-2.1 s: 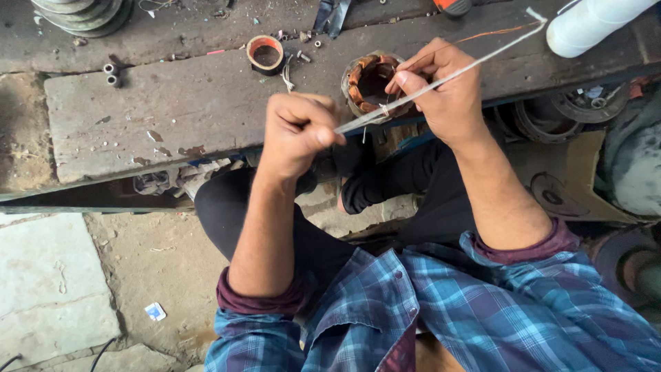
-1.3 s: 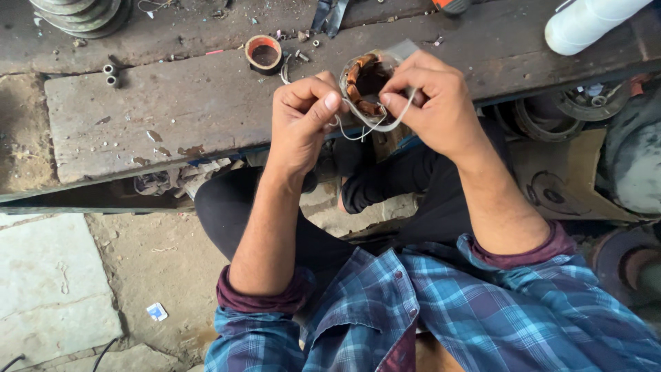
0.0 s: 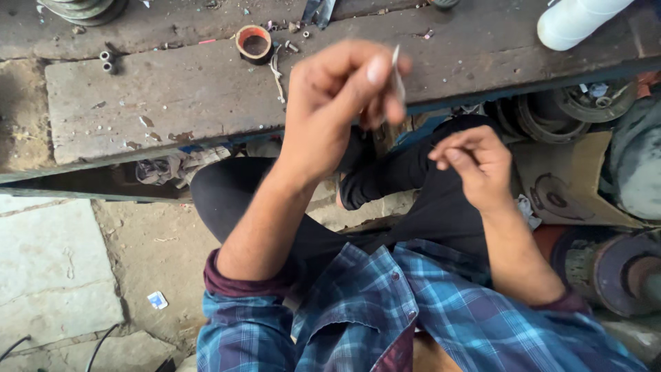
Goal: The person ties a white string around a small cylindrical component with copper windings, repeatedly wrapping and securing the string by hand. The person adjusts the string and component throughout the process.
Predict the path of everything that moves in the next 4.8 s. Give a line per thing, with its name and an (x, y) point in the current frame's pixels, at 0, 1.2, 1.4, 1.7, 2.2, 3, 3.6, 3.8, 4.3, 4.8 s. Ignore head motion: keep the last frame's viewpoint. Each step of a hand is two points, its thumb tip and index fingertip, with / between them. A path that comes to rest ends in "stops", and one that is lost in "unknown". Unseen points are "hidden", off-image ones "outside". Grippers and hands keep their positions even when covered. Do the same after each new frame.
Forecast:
white string: (397, 77) (450, 156) (462, 152) (428, 161) (408, 140) (401, 150) (396, 142) (399, 142) (398, 142) (415, 130)
left hand: (377, 66)/(397, 75) (378, 105)/(389, 88) (375, 104)/(379, 93) (382, 108)/(388, 94) (382, 109)/(386, 93) (371, 109)/(381, 102) (383, 115)/(374, 98) (390, 106)/(369, 100) (380, 124)/(377, 93) (382, 120)/(378, 101)
right hand: (451, 151)/(458, 144) (540, 194)/(545, 192) (550, 205)/(555, 204) (541, 211)/(538, 209) (439, 165)/(444, 147) (425, 187)/(417, 196) (422, 165)/(426, 187) (435, 140)/(436, 171) (433, 138)/(435, 167) (460, 156)/(450, 174)

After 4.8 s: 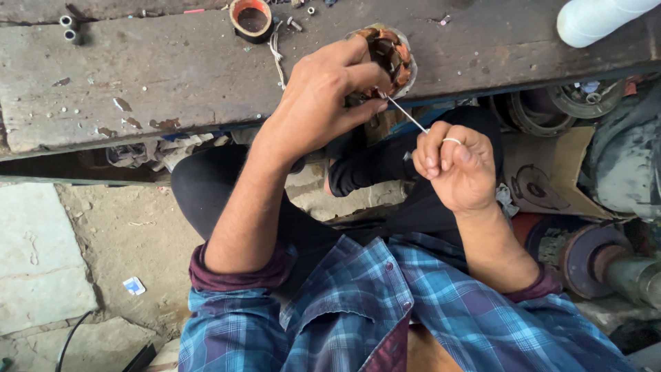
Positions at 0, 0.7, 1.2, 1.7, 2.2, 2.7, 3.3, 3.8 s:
white string: (415, 122) (398, 136) (381, 153) (384, 154) (429, 162) (447, 139) (441, 91) (427, 121)
left hand: (381, 109)/(379, 88) (379, 105)/(372, 82) (374, 107)/(381, 93) (380, 107)/(390, 82) (422, 152)/(425, 111) (392, 82)/(387, 87) (340, 42)/(346, 50) (369, 63)/(362, 73)
right hand: (463, 152)/(448, 169) (437, 135)/(438, 166) (416, 181)/(409, 200) (411, 175)/(420, 199) (468, 206)/(451, 217) (507, 153)/(501, 155) (526, 97)/(523, 97) (476, 45)/(476, 41)

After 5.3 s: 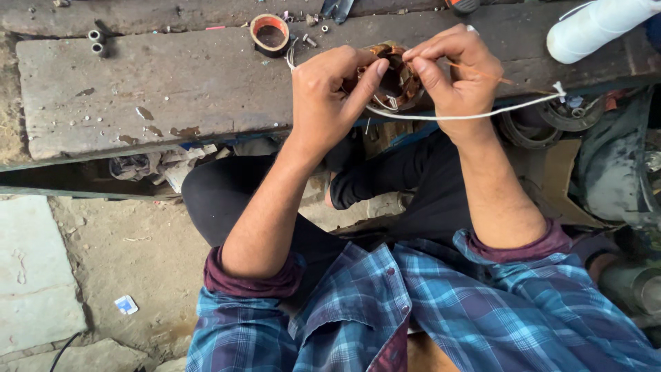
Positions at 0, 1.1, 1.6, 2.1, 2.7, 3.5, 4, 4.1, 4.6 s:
white string: (449, 118) (448, 124) (446, 144) (433, 80) (451, 125) (439, 119) (415, 73) (385, 80) (445, 23)
stator with copper windings: (390, 77) (390, 77) (391, 77) (386, 79) (389, 70) (395, 79) (412, 82) stops
thin copper wire needle: (475, 72) (453, 85) (463, 97) (429, 71) (476, 94) (447, 115) (433, 124) hidden hidden
left hand: (381, 63)/(371, 63) (384, 60)/(372, 66) (384, 62)/(371, 67) (386, 63)/(373, 68) (411, 93)/(405, 76) (402, 97)/(396, 93) (404, 131)/(403, 47) (394, 124)/(379, 30) (482, 55)/(454, 14)
right hand: (414, 59)/(425, 56) (427, 73)/(443, 76) (426, 76)/(442, 80) (400, 76)/(405, 70) (401, 96)/(402, 86) (412, 117)/(421, 114) (463, 138)/(467, 138) (465, 142)/(469, 143) (461, 153)/(464, 155)

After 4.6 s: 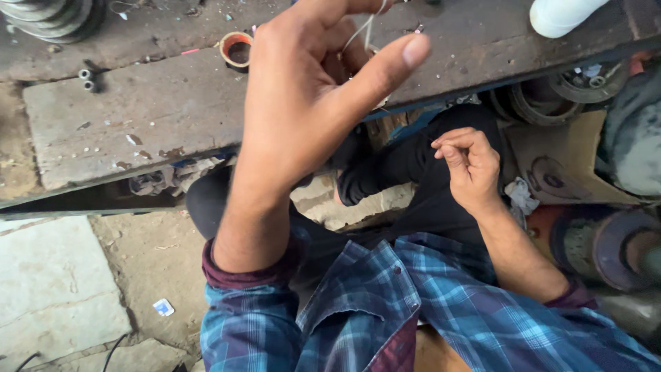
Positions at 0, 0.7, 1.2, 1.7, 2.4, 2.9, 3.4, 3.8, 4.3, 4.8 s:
white string: (368, 29) (352, 41) (373, 70) (369, 101) (366, 125) (393, 145) (389, 141) (395, 141) (378, 163) (380, 148)
stator with copper windings: (355, 89) (355, 89) (355, 89) (355, 89) (342, 82) (347, 90) (342, 82) stops
left hand: (408, 57)/(378, 17) (395, 56)/(357, 51) (426, 67)/(401, 11) (373, 28)/(357, 20) (359, 97)/(345, 77) (374, 119)/(370, 87) (350, 118)/(365, 98) (349, 119)/(359, 107) (349, 121)/(361, 106) (364, 121)/(348, 99)
right hand: (444, 146)/(449, 147) (465, 169)/(467, 171) (467, 194)/(466, 196) (502, 208)/(498, 211) (380, 155)/(380, 133) (395, 168)/(390, 173) (399, 171)/(394, 170) (417, 172)/(414, 177) (394, 170)/(389, 182) (410, 159)/(400, 174)

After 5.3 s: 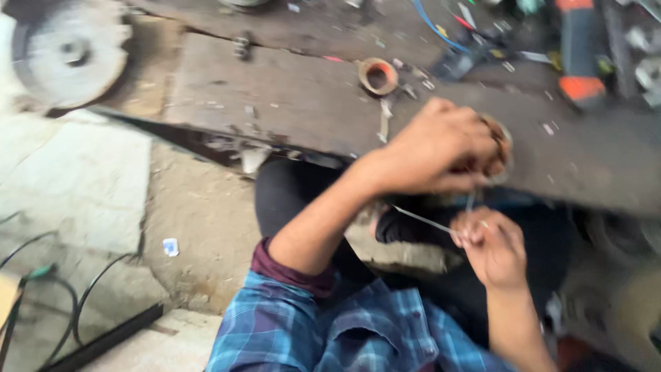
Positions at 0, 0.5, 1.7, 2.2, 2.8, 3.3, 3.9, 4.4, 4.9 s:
white string: (454, 227) (446, 202) (475, 215) (549, 225) (518, 169) (528, 140) (474, 129) (509, 104) (508, 135)
thin copper wire needle: hidden hidden hidden hidden hidden hidden hidden (500, 162) (601, 160)
left hand: (482, 188)/(483, 170) (456, 190)/(450, 171) (471, 160)/(483, 136) (518, 215)/(526, 185) (495, 121)/(500, 114) (492, 113)/(497, 109) (469, 88)/(473, 89) stops
right hand: (495, 228)/(479, 242) (478, 213)/(459, 226) (508, 237)/(488, 249) (610, 278)/(579, 267) (549, 250)/(541, 243) (624, 235)/(627, 236) (537, 160)/(529, 150) (508, 159)/(514, 135) (506, 151)/(499, 144)

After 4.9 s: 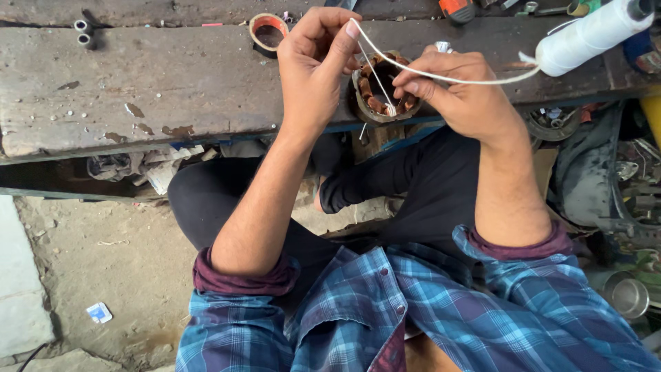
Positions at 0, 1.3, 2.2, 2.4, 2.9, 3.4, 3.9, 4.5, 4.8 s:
white string: (403, 67) (335, 85) (346, 101) (350, 97) (359, 142) (354, 136) (375, 125) (373, 80) (370, 91)
stator with copper windings: (386, 88) (386, 88) (386, 88) (386, 88) (393, 88) (397, 83) (404, 84) stops
thin copper wire needle: (485, 70) hidden hidden hidden hidden hidden hidden (408, 123) hidden
left hand: (352, 26)/(356, 24) (352, 29)/(355, 29) (372, 45)/(371, 47) (372, 45)/(371, 45) (385, 98)/(376, 90) (364, 113)/(370, 97) (383, 103)/(382, 94) (374, 58)/(368, 68) (347, 65)/(339, 59)
right hand: (406, 85)/(398, 80) (401, 134)/(399, 107) (376, 147)/(385, 103) (381, 141)/(388, 107) (387, 132)/(394, 109) (386, 126)/(395, 105) (390, 123)/(397, 103) (434, 135)/(428, 128) (438, 134)/(429, 129)

